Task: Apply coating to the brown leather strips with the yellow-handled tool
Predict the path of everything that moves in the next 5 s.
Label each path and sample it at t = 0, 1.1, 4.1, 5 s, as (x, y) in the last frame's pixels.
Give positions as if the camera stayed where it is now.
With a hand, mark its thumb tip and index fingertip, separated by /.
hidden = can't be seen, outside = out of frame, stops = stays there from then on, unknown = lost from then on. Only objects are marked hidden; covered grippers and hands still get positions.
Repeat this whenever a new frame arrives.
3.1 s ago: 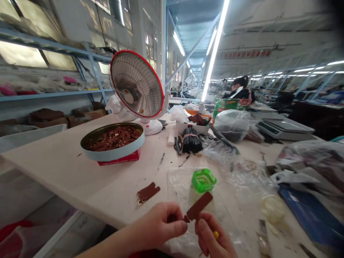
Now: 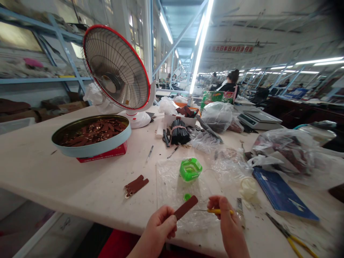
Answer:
yellow-handled tool: (216, 211) (214, 219) hidden (199, 228)
brown leather strip: hidden hidden (177, 192) (196, 210)
left hand: (178, 217)/(175, 223) (182, 216)/(178, 223) (153, 189)/(149, 192) (181, 223)/(180, 228)
right hand: (219, 198)/(209, 202) (228, 202)/(213, 213) unknown

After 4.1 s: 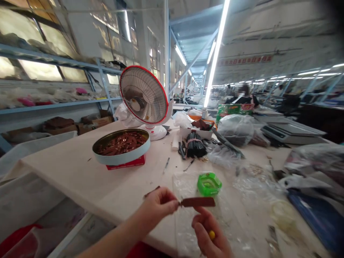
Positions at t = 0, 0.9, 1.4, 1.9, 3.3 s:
yellow-handled tool: hidden (221, 245) (223, 250) outside (242, 238)
brown leather strip: (198, 202) (217, 225) (216, 226) (224, 237) (211, 217)
left hand: (175, 196)/(171, 199) (202, 236)/(201, 242) (211, 251)/(200, 246) (209, 240)/(205, 242) (205, 227)/(201, 232)

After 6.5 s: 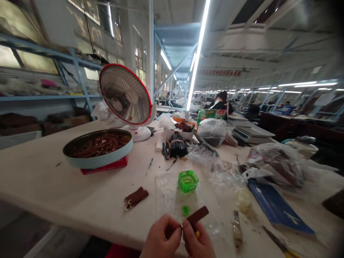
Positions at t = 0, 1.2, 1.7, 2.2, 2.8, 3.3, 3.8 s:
yellow-handled tool: (197, 234) (198, 238) (197, 242) (200, 225) (203, 210) (212, 227) (204, 243)
brown leather strip: (196, 216) (197, 220) (196, 227) (179, 204) (178, 202) (191, 214) (190, 219)
left hand: (181, 229)/(177, 235) (185, 231)/(177, 235) (182, 233)/(182, 233) (172, 211)/(168, 216) (173, 209)/(168, 217) (183, 223)/(178, 231) (180, 229)/(176, 233)
right hand: (182, 220)/(182, 230) (186, 224)/(184, 236) (183, 227)/(179, 234) unknown

